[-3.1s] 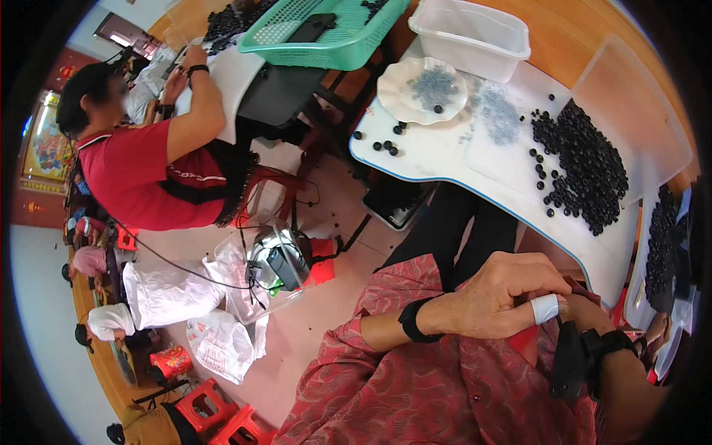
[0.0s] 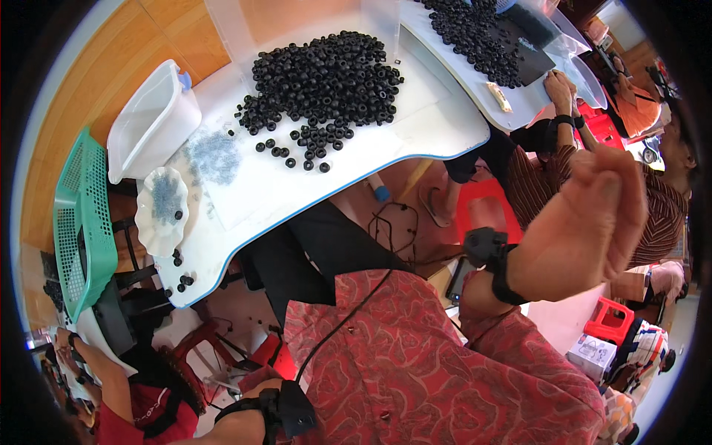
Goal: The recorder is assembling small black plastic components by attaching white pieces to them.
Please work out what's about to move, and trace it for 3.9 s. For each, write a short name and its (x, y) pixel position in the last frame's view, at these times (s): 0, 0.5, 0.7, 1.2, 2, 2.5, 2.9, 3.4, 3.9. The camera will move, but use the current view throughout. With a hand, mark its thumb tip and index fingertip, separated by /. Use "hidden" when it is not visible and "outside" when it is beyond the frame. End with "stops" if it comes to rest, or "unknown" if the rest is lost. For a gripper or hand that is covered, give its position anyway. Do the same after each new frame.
right hand: (619, 194)/(626, 152) (378, 163)/(375, 152) (365, 172)/(361, 163) (347, 187)/(341, 179) (338, 181)/(334, 174) (321, 160)/(312, 145) (332, 136)/(327, 130) (327, 135)/(319, 130) (326, 134)/(319, 127)

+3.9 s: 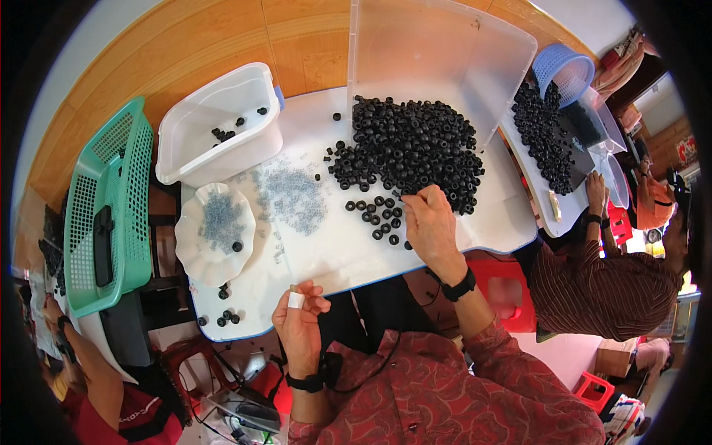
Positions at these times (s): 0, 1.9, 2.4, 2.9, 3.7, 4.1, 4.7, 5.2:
small black plastic insert: hidden (393, 232) hidden hidden (385, 279) stops
left hand: (294, 292)/(308, 282) (342, 282)/(346, 272) (374, 280)/(378, 271) (381, 281)/(383, 267) (305, 240)/(301, 229) (303, 245)/(303, 238) (313, 242)/(316, 233) (313, 248)/(315, 236)
right hand: (411, 207)/(407, 199) (399, 234)/(395, 219) (389, 285)/(387, 275) stops

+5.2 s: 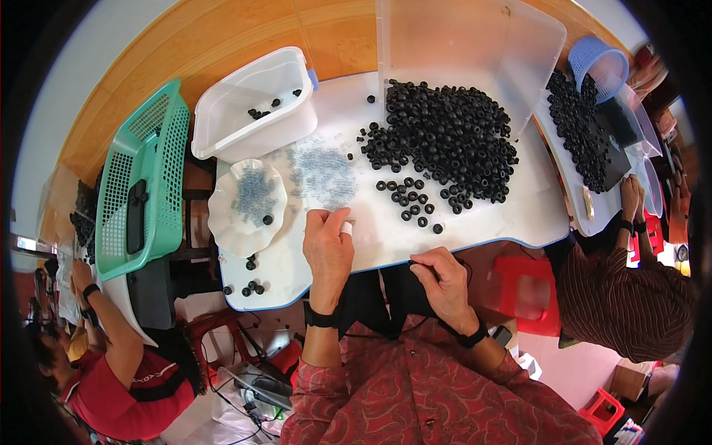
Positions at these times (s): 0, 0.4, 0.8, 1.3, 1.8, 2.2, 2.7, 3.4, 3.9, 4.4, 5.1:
round black plastic cap: (437, 228) (437, 228) (437, 228) (437, 228) (437, 228) (437, 228) (437, 228) (440, 228) (427, 235) (412, 243) (390, 257)
small black plastic insert: (412, 261) (415, 258) (414, 261) (417, 262) (395, 255) hidden hidden hidden hidden (434, 252) (403, 259)
tiny silvery spring: hidden hidden hidden (342, 218) (379, 246) (392, 256) hidden hidden hidden hidden hidden
left hand: (343, 225)/(346, 213) (347, 222)/(348, 213) (349, 224)/(349, 216) (340, 222)/(343, 215) (371, 243)/(377, 240) (387, 257)/(391, 251) (389, 252)/(397, 243) (428, 243)/(436, 228) (432, 238)/(436, 224) (403, 244)/(412, 229) (383, 259)/(390, 241)
right hand: (417, 266)/(417, 258) (420, 263)/(415, 255) (419, 266)/(415, 257) (419, 270)/(417, 261) (402, 258)/(395, 252) (400, 261)/(397, 259) (408, 262)/(406, 261) (461, 243)/(460, 243) (464, 244)/(463, 246) (439, 251)/(438, 250) (413, 262)/(413, 259)

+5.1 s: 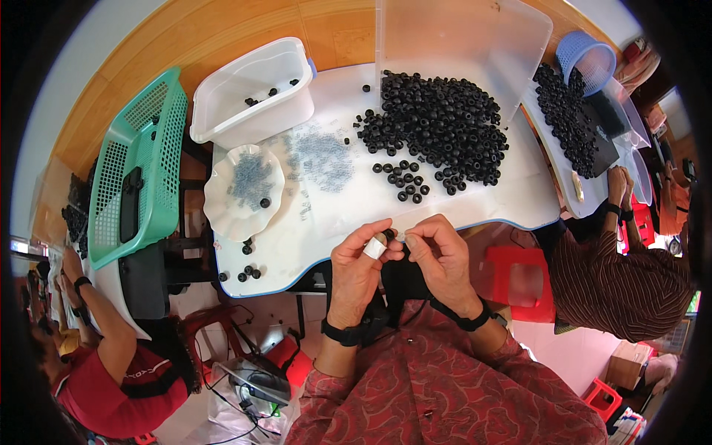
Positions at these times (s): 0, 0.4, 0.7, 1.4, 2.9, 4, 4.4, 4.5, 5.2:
left hand: (381, 238)/(387, 220) (383, 240)/(387, 225) (385, 244)/(390, 229) (375, 245)/(383, 233) stops
right hand: (411, 239)/(411, 236) (408, 239)/(408, 239) (403, 243)/(404, 243) (398, 246)/(399, 242) (405, 244)/(401, 234) (402, 242)/(402, 230) stops

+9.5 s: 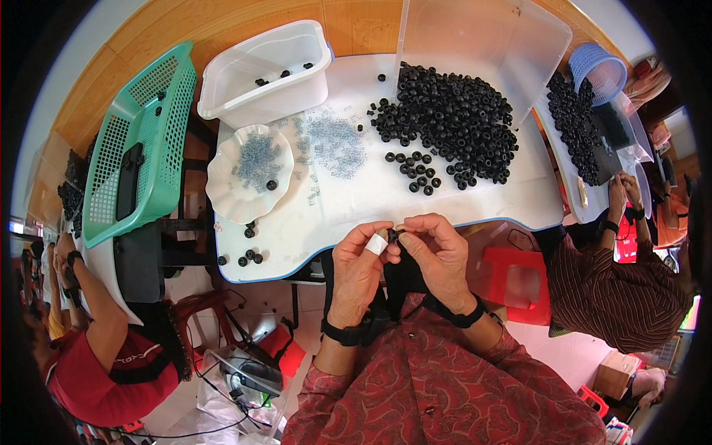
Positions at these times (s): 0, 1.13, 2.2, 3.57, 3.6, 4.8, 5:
right hand: (407, 236)/(408, 223) (411, 238)/(412, 224) (406, 243)/(412, 232) (412, 244)/(417, 231) (412, 244)/(417, 231) (407, 251)/(416, 240) (406, 252)/(416, 235)

